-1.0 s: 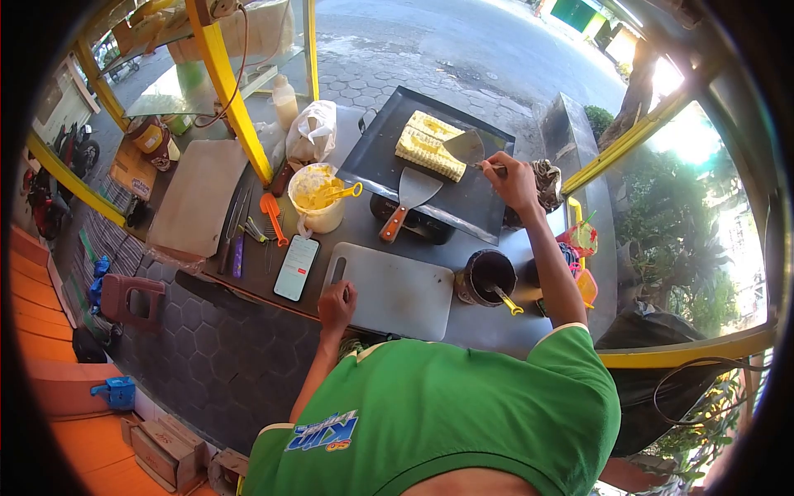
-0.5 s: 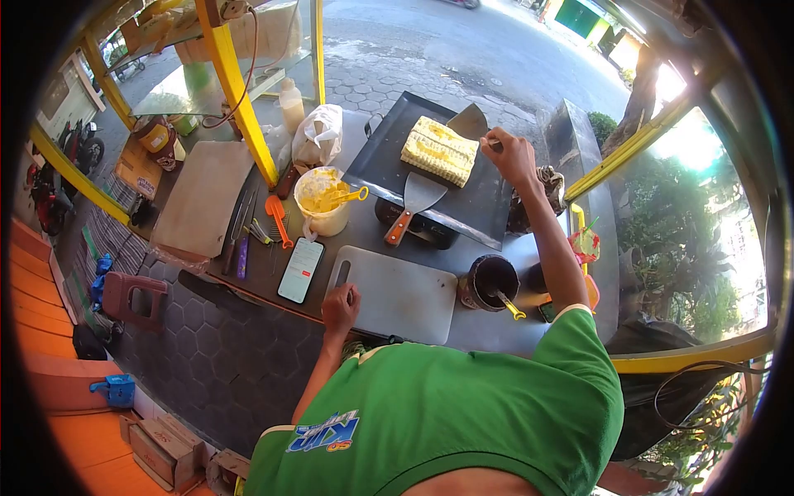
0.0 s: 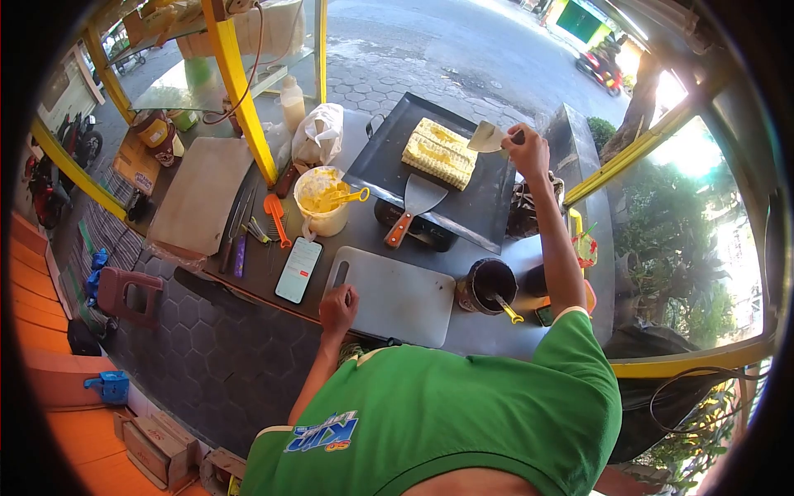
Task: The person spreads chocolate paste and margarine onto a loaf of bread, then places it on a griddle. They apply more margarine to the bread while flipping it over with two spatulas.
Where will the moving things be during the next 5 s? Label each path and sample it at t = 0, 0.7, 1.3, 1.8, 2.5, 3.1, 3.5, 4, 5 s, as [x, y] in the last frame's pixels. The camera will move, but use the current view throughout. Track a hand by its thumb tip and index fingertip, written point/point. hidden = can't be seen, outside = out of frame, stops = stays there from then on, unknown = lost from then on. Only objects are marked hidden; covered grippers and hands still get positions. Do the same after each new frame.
metal spatula with dark handle: [494, 138] [467, 126] [511, 154] [505, 147] [464, 127] [518, 168] [505, 162] [456, 139] [520, 193]
right hand: [505, 136]/[511, 133] [478, 99]/[486, 107] [529, 129]/[533, 138] [528, 128]/[527, 132] [480, 106]/[484, 114] [541, 152]/[541, 157] [511, 151]/[514, 154] [474, 111]/[475, 117] [546, 179]/[544, 181]

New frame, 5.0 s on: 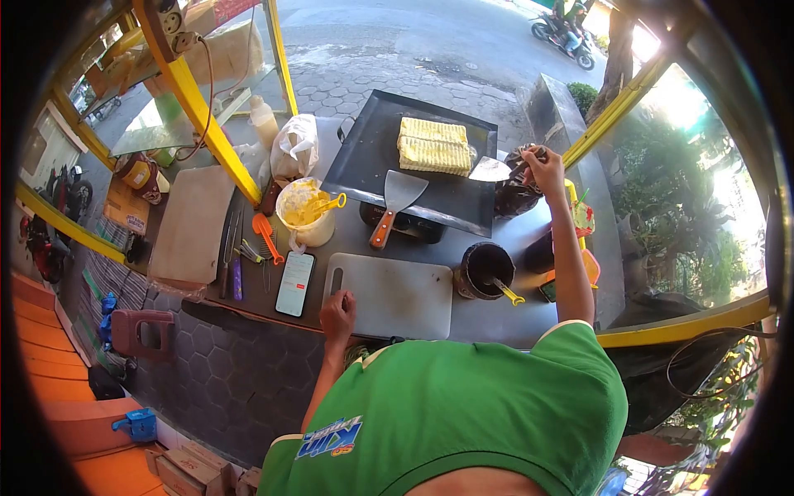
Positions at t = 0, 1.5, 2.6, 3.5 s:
loaf of bread: [434, 145] [434, 145] [397, 129] [419, 146]
metal spatula with dark handle: [501, 171] [481, 177] [461, 117] [472, 150]
metal spatula with orange-brown wooden handle: [395, 205] [407, 166] [346, 133] [374, 138]
left hand: [349, 294]/[349, 296] [400, 197]/[403, 213] [335, 147]/[342, 163] [375, 153]/[368, 168]
right hand: [525, 153]/[524, 156] [499, 165]/[498, 170] [461, 109]/[470, 106] [475, 159]/[478, 147]

